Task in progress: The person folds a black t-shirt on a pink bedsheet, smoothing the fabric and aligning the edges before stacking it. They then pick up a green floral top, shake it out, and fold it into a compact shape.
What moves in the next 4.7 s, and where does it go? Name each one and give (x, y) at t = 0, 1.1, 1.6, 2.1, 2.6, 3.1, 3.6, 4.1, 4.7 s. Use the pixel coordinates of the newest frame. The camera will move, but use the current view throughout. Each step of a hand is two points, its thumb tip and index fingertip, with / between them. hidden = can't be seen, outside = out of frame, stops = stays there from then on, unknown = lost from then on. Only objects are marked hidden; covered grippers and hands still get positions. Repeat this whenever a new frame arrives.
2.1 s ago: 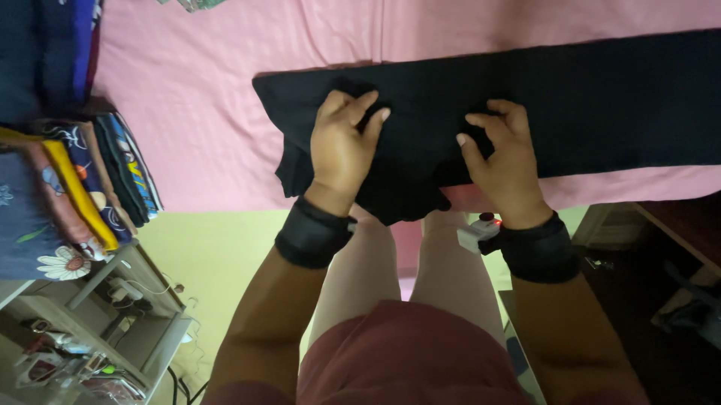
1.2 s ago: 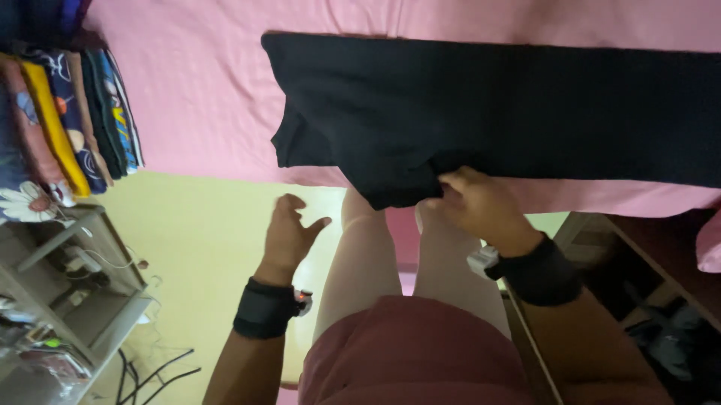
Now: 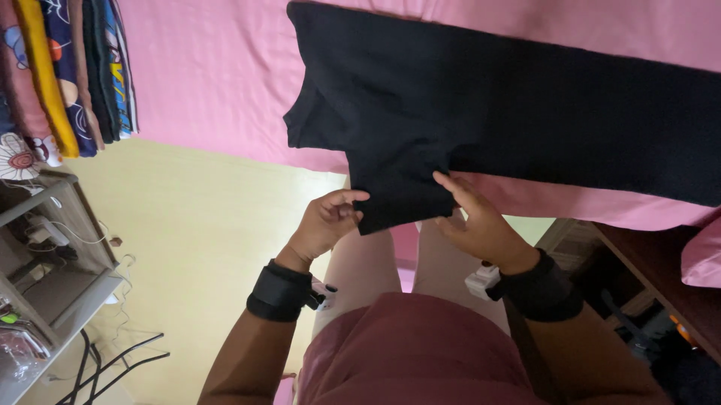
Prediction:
black t-shirt: (496, 113) (514, 114) (544, 109) (550, 106) (544, 103) (549, 103) (537, 105) (541, 114) (538, 111)
left hand: (360, 215)/(368, 197) (366, 97)/(373, 91) (384, 112)/(376, 112) (383, 110)/(379, 104) (370, 90)/(368, 103) (342, 83)/(331, 82) (353, 42)/(348, 52) (357, 31)/(362, 27) (357, 39)/(352, 20)
right hand: (438, 219)/(435, 172) (530, 79)/(543, 51) (484, 132)/(487, 105) (486, 128)/(484, 101) (479, 113)/(477, 83) (474, 118)/(500, 59) (530, 119)/(546, 90) (526, 128)/(539, 100) (529, 125)/(542, 100)

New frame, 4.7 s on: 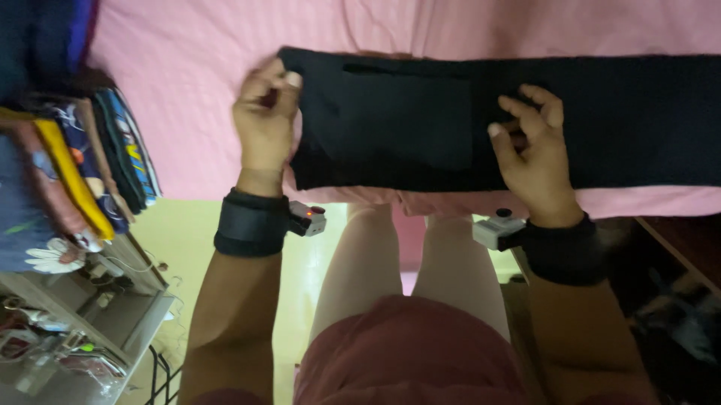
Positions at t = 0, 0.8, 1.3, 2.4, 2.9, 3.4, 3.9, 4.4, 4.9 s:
black t-shirt: (496, 118) (499, 118) (489, 115) (454, 119) (451, 119) (455, 123) (490, 123) (497, 121) (492, 118)
left hand: (300, 81)/(291, 64) (335, 177)/(327, 163) (312, 168)/(313, 161) (274, 192)/(271, 181) (296, 193)/(286, 187) (291, 185)/(285, 165) (330, 118)/(321, 110) (320, 102)/(323, 87) (324, 97)/(319, 96)
right hand: (493, 131)/(500, 103) (451, 156)/(443, 150) (450, 149)/(439, 136) (363, 169)/(356, 147) (343, 184)/(338, 155) (384, 158)/(382, 144) (415, 151)/(415, 138) (395, 180)/(391, 165) (370, 181)/(368, 159)

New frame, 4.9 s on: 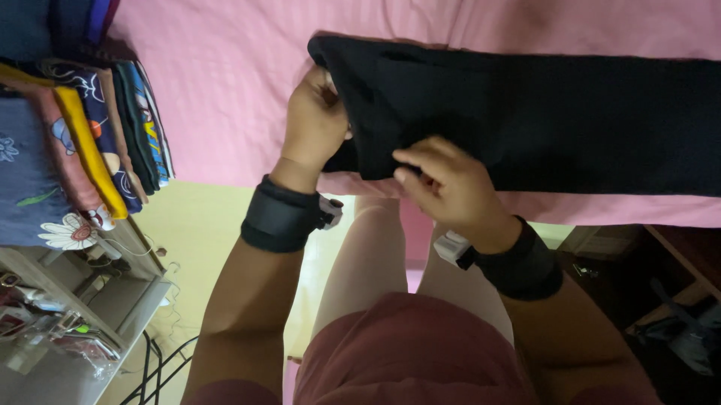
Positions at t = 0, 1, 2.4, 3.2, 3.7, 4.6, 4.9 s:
black t-shirt: (524, 121) (534, 119) (504, 122) (491, 125) (521, 130) (522, 128) (549, 130)
left hand: (355, 91)/(348, 89) (378, 99)/(369, 81) (331, 179)/(332, 171) (335, 99)/(326, 76) (338, 77)/(340, 51) (355, 123)/(355, 111) (399, 110)/(390, 69)
right hand: (398, 176)/(397, 154) (452, 132)/(453, 110) (411, 170)/(414, 126) (492, 129)/(498, 117) (514, 139)/(528, 112) (516, 140)/(528, 121) (461, 147)/(468, 112)

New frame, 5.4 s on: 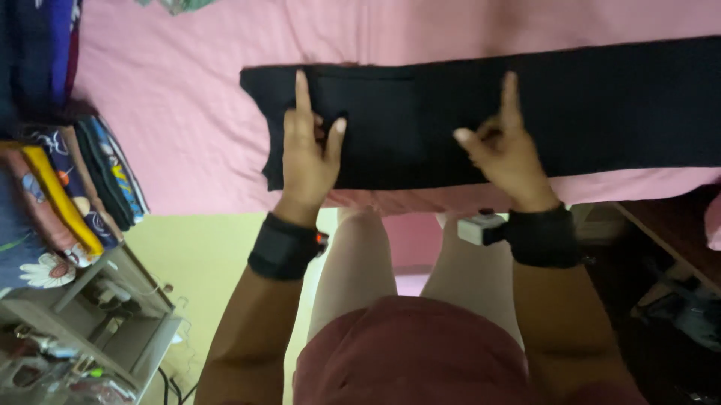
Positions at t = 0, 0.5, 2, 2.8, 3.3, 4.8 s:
black t-shirt: (479, 115) (439, 106) (384, 110) (397, 113) (418, 120) (405, 128)
left hand: (342, 123)/(298, 76) (436, 155)/(432, 117) (416, 136)/(423, 126) (357, 134)/(348, 110) (361, 108)/(344, 74) (311, 141)/(324, 126)
right hand: (461, 138)/(517, 76) (581, 117)/(620, 79) (498, 130)/(491, 119) (605, 107)/(609, 103) (666, 147)/(643, 117) (409, 189)/(399, 162)

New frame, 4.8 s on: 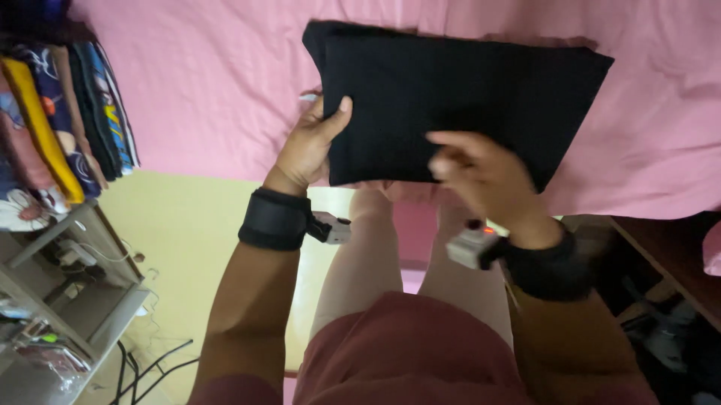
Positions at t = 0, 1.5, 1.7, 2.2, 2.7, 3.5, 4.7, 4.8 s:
black t-shirt: (445, 107) (390, 109) (389, 105) (387, 99) (392, 103) (392, 97) (399, 104) (401, 104)
left hand: (348, 103)/(362, 91) (294, 71)/(272, 47) (294, 71)/(260, 41) (406, 127)/(415, 109) (521, 66)/(525, 41) (510, 51)/(483, 57) (404, 145)/(404, 123) (406, 149)/(405, 115)
right hand: (441, 168)/(435, 139) (531, 79)/(521, 64) (546, 85)/(534, 50) (484, 182)/(485, 162) (464, 171)/(475, 163) (458, 175)/(461, 172) (478, 151)/(487, 128) (468, 148)/(480, 121)

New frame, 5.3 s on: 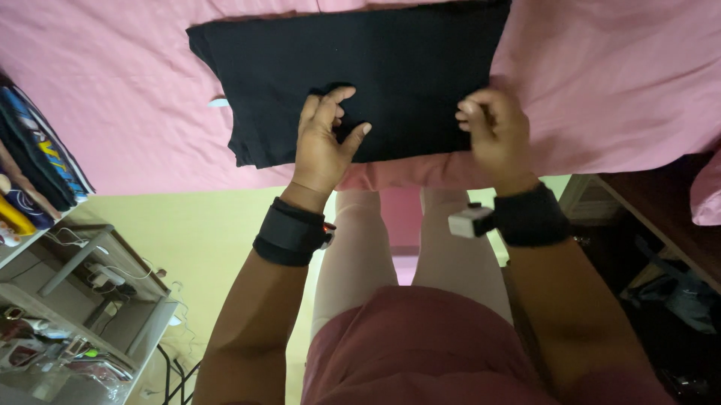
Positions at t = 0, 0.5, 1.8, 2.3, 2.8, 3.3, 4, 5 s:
black t-shirt: (355, 84) (352, 81) (342, 72) (342, 72) (340, 93) (351, 97) (364, 92) (352, 95)
left hand: (367, 130)/(353, 91) (362, 110)/(361, 106) (364, 207)/(349, 204) (384, 206)/(361, 159) (379, 196)/(356, 144) (346, 205)/(335, 205) (368, 144)/(357, 53) (284, 112)/(298, 122)
right hand: (465, 106)/(467, 101) (416, 204)/(414, 188) (420, 222)/(413, 201) (445, 103)/(464, 65) (463, 45)/(464, 43) (448, 203)/(449, 180) (471, 125)/(481, 103) (308, 178)/(310, 124)

